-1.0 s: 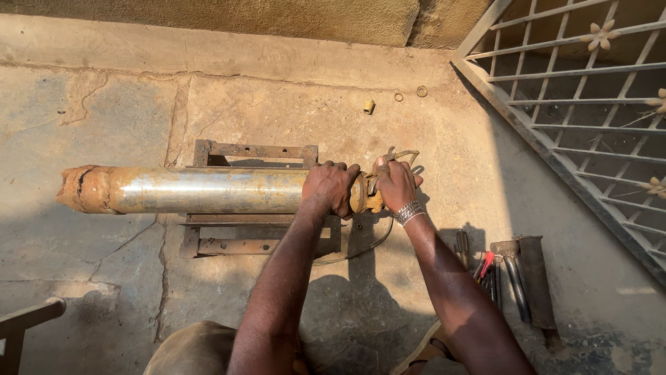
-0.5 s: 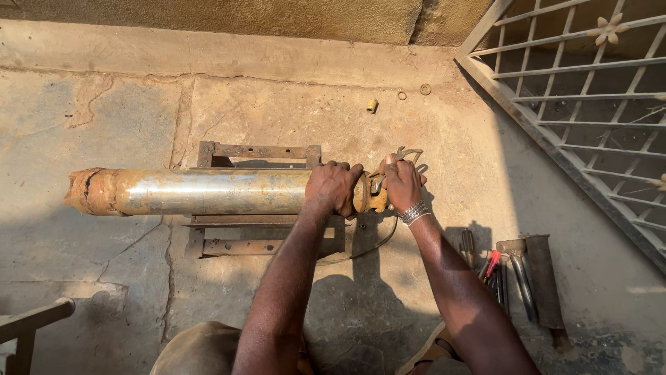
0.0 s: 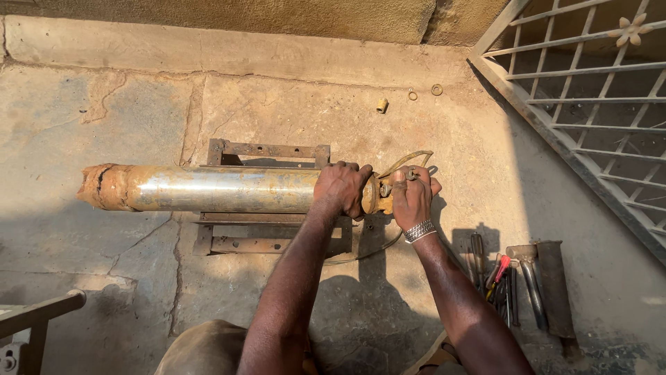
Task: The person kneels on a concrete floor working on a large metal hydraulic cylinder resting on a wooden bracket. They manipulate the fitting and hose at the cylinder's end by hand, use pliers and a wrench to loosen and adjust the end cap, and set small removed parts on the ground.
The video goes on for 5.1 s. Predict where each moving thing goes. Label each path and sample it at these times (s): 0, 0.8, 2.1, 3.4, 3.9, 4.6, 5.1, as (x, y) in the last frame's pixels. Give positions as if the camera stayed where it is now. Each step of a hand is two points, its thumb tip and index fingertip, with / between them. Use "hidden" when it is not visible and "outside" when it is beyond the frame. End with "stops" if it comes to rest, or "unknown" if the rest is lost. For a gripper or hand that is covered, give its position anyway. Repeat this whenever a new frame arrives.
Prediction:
small metal wrench: (400, 181) (393, 176) (410, 189) (392, 176) (391, 175) (395, 205) (394, 204)
right hand: (396, 174)/(393, 184) (384, 174)/(385, 176) (403, 184)/(397, 192) (401, 156)/(395, 173) (398, 160)/(396, 175) (396, 199)/(393, 201) (395, 201)/(391, 201)

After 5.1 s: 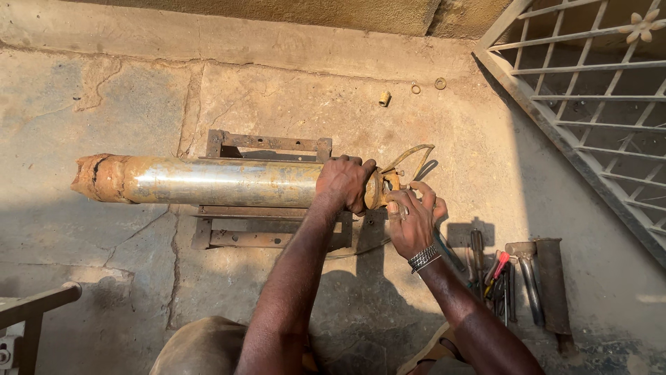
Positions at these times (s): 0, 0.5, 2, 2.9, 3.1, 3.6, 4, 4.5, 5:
small metal wrench: (396, 199) (396, 195) (394, 175) (391, 173) (389, 170) (388, 173) (391, 207) (406, 189) (392, 170)
right hand: (398, 196)/(393, 196) (401, 193)/(396, 194) (397, 162)/(397, 178) (396, 159)/(396, 171) (393, 156)/(393, 168) (393, 145)/(386, 159) (379, 229)/(386, 221) (425, 179)/(421, 170) (392, 131)/(395, 138)

